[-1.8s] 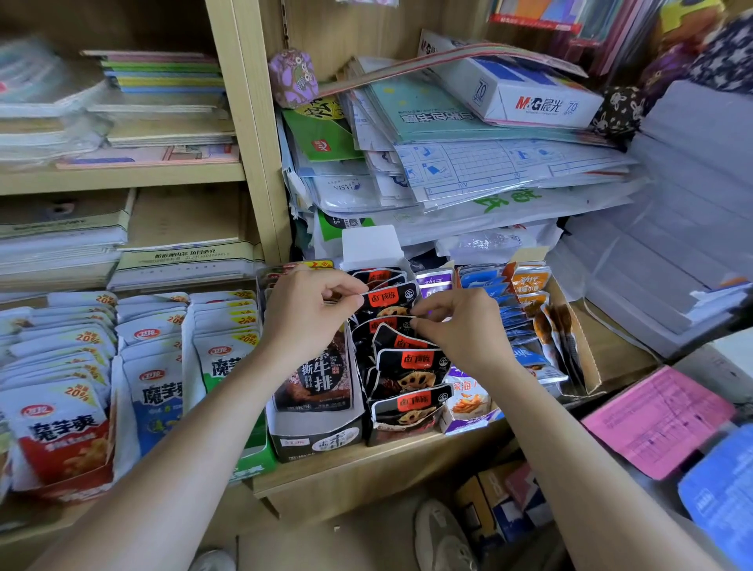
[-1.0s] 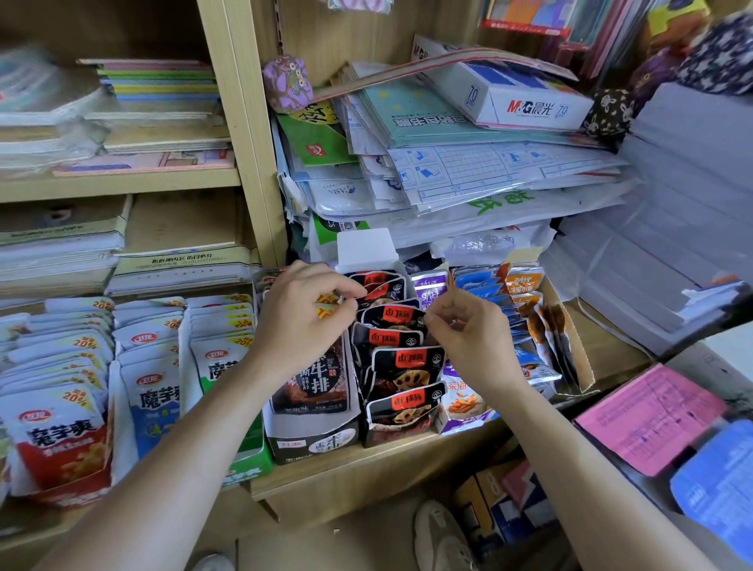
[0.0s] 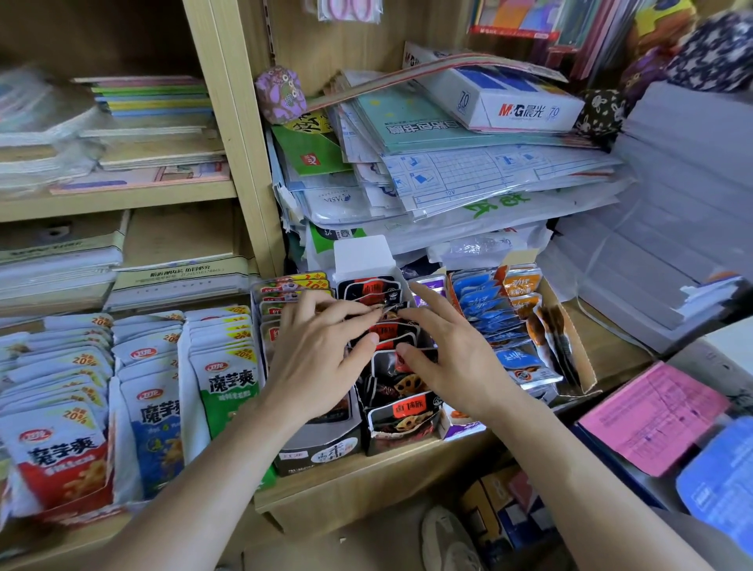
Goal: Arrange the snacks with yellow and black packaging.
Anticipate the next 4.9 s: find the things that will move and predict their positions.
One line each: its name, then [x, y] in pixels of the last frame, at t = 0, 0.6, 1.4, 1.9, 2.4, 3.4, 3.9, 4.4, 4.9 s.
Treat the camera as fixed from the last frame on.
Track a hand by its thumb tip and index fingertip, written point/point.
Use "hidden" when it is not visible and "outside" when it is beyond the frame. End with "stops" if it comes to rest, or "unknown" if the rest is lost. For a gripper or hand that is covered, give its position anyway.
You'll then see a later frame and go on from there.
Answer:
black lotus root snack packet: [387, 316] [376, 295] [375, 294] [374, 313] [374, 313] [382, 311] stops
left hand: [373, 329]/[376, 306] [361, 295]/[359, 291] [359, 287]/[364, 278] [344, 304]/[361, 298] [329, 300]/[367, 310] [371, 311]/[365, 313] [359, 288]/[362, 292] [354, 301]/[358, 296] [395, 358]/[393, 340]
right hand: [400, 344]/[397, 306] [398, 340]/[392, 301] [399, 341]/[395, 297] [400, 344]/[393, 316] [399, 348]/[394, 305] [401, 370]/[399, 332] [401, 353]/[408, 313] [409, 353]/[410, 314] [425, 325]/[420, 323]

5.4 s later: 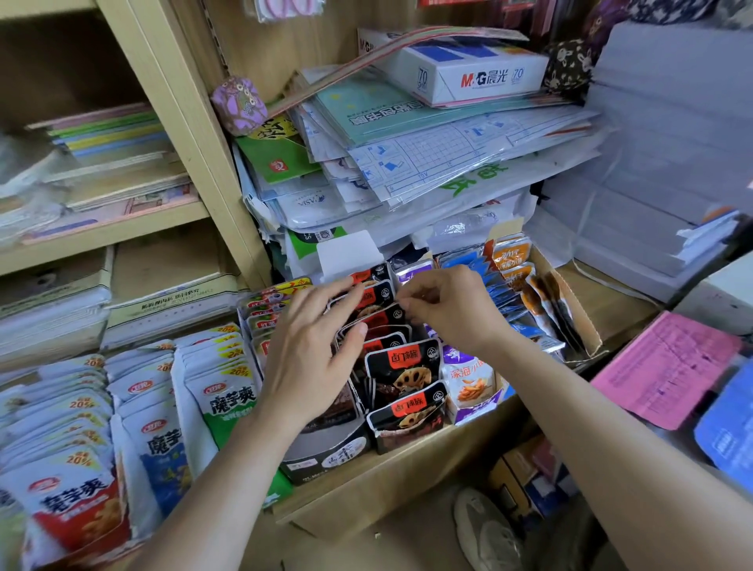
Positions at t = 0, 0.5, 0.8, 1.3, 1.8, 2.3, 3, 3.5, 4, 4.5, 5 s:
black lotus root snack packet: [408, 412] [408, 412] [408, 412] [408, 412] [399, 390] [407, 402] stops
black lotus root snack packet: [404, 366] [404, 368] [405, 370] [413, 397] [382, 348] [386, 352] [389, 357] [396, 362] [386, 364] [398, 360] [418, 354]
left hand: [362, 319]/[359, 283] [349, 319]/[348, 279] [368, 396]/[368, 384] [400, 391]/[390, 383] [380, 379]/[374, 365] [344, 360]/[354, 352] [364, 373]/[368, 371] [376, 359]/[372, 351] [345, 366]/[354, 357] [401, 401]/[398, 348] [451, 352]/[441, 313]
right hand: [407, 298]/[401, 299] [389, 411]/[370, 348] [433, 386]/[417, 328] [424, 341]/[423, 348] [421, 388]/[423, 364] [436, 388]/[466, 402] [425, 385]/[407, 350] [429, 379]/[419, 350] [430, 377]/[412, 350] [501, 332]/[479, 316] [491, 333]/[465, 296]

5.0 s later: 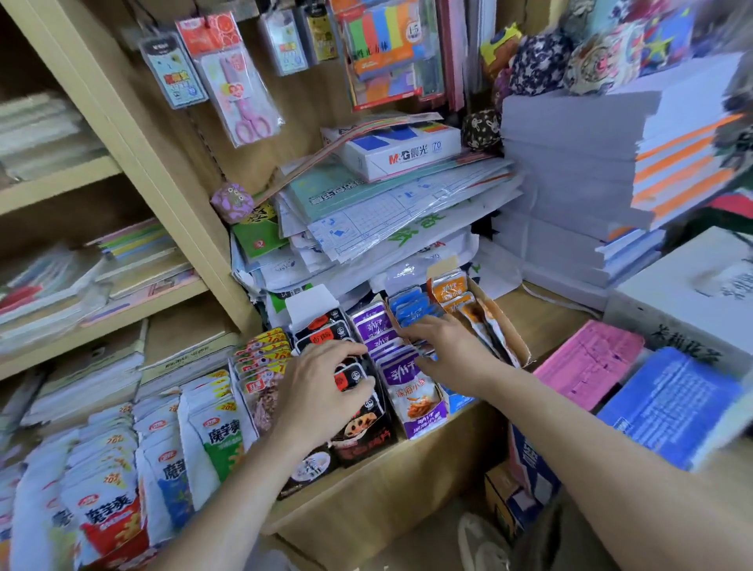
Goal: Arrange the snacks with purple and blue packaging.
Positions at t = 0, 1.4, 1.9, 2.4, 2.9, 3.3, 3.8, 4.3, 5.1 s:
black lotus root snack packet: [352, 378] [341, 389] stops
purple and white snack packet: [393, 357] [393, 357] [393, 357] [402, 361] [397, 348] [387, 335] [385, 343] stops
left hand: [372, 373]/[366, 344] [377, 328]/[381, 309] [375, 334]/[384, 319] [408, 376]/[400, 351] [392, 348]/[392, 338] [379, 340]/[388, 324] [393, 375]/[388, 322] [367, 340]/[375, 330] [382, 334]/[381, 334]
right hand: [421, 356]/[398, 328] [411, 369]/[401, 348] [419, 377]/[413, 362] [431, 394]/[422, 370] [418, 379]/[417, 365] [409, 364]/[403, 321] [407, 364]/[393, 311] [401, 376]/[393, 336] [403, 382]/[396, 345]

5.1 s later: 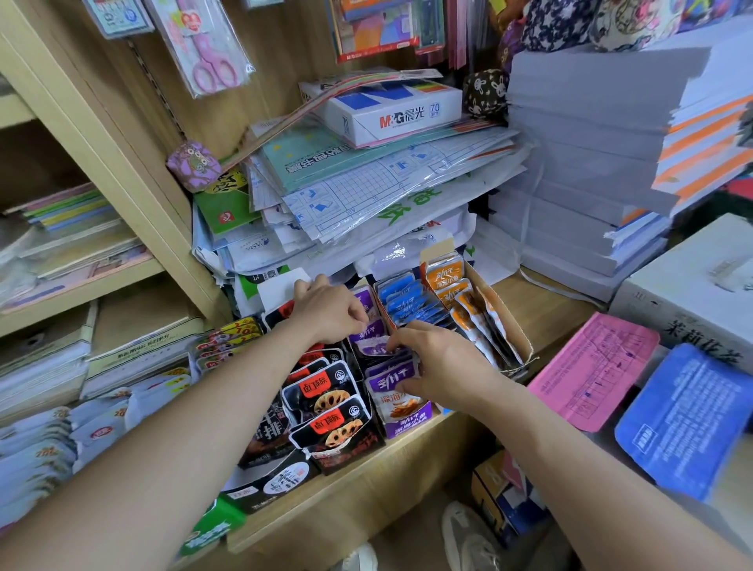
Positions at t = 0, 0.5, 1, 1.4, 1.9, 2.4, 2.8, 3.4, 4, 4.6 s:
purple and white snack packet: [397, 394] [395, 394] [375, 369] [382, 386] [386, 383] [390, 389] [397, 404] [402, 400] [393, 414] [393, 414]
purple and white snack packet: [375, 346] [375, 351] [371, 345] [367, 340] [367, 340] [367, 340] [380, 369] [385, 358] [384, 368] [382, 378]
purple and white snack packet: [366, 308] [358, 303] [350, 301] [364, 308] [365, 314] [367, 320] stops
left hand: [369, 324]/[368, 325] [342, 277]/[346, 279] [347, 306]/[355, 282] [363, 322]/[353, 305] [352, 304]/[340, 287] [360, 312]/[359, 298] [375, 343]/[374, 319] [382, 337]/[376, 333] [366, 314]/[363, 307] [377, 348]/[369, 341]
right hand: [393, 383]/[386, 340] [394, 386]/[377, 336] [385, 357]/[377, 296] [400, 353]/[392, 302] [388, 362]/[383, 325] [395, 363]/[394, 346] [425, 387]/[420, 384] [416, 377]/[416, 373] [397, 336]/[395, 330] [404, 353]/[399, 336]

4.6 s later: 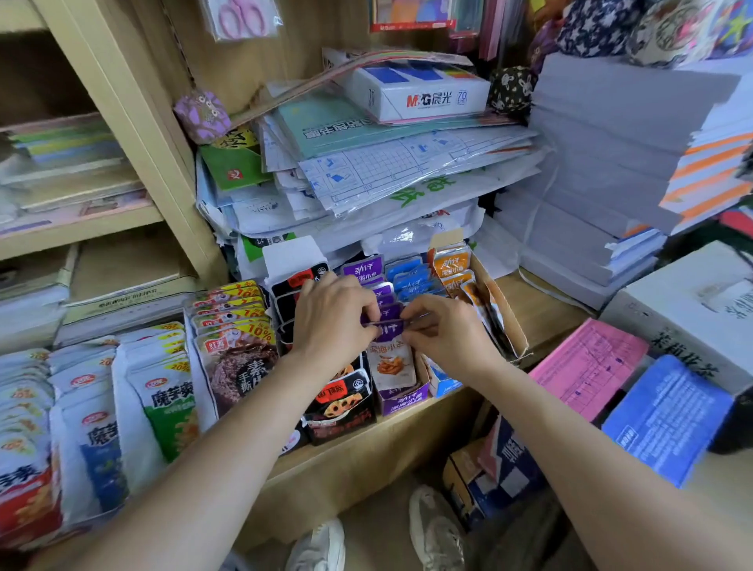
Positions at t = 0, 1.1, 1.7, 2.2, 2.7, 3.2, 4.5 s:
purple and white snack packet: [402, 396] [391, 389] [387, 357] [397, 349] [403, 351] [416, 346] [399, 355]
purple and white snack packet: [391, 353] [380, 344] [383, 319] [383, 314] [385, 311] [387, 339] [386, 326]
left hand: [381, 326]/[374, 318] [373, 322]/[372, 322] [373, 312]/[370, 316] [379, 320]/[376, 317] [376, 306]/[377, 300] [373, 313]/[380, 306] [374, 314]/[379, 307]
right hand: [407, 334]/[404, 317] [412, 422]/[405, 380] [424, 355]/[411, 340] [413, 340]/[411, 313] [420, 339]/[418, 320] [449, 304]/[442, 314] [418, 332]/[417, 323]

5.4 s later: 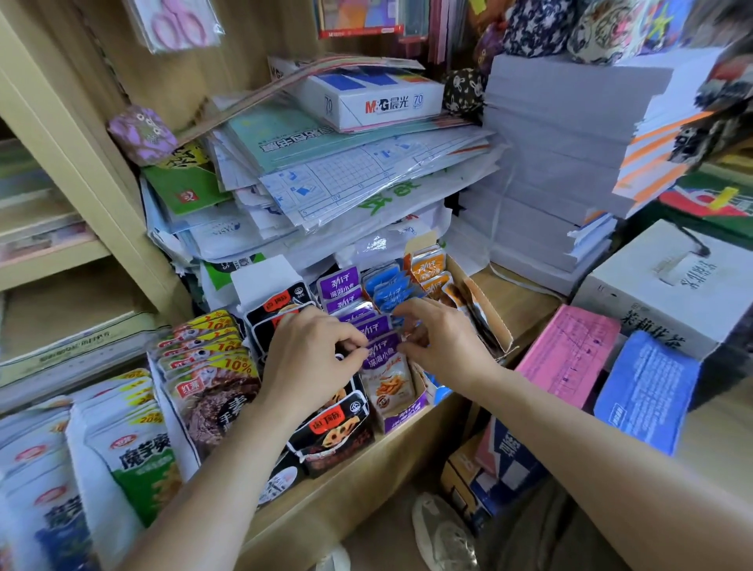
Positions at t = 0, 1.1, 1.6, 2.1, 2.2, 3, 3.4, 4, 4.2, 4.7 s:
blue and silver snack packets: hidden hidden hidden [432, 340] [432, 340] [447, 374] [455, 362] [434, 310] [434, 302] [443, 322]
left hand: [368, 347]/[368, 342] [373, 340]/[371, 312] [383, 341]/[349, 284] [389, 353]/[393, 336] [389, 348]/[391, 329] [420, 388]/[435, 369] [464, 380]/[442, 345] [403, 289]/[409, 292] [399, 295]/[404, 287] [443, 328]/[414, 266]
right hand: [398, 343]/[393, 312] [422, 328]/[413, 300] [399, 349]/[384, 310] [450, 336]/[446, 321] [457, 358]/[449, 341] [484, 400]/[459, 357] [471, 360]/[462, 351] [470, 337]/[472, 318] [469, 317]/[469, 306] [469, 320]/[467, 305]

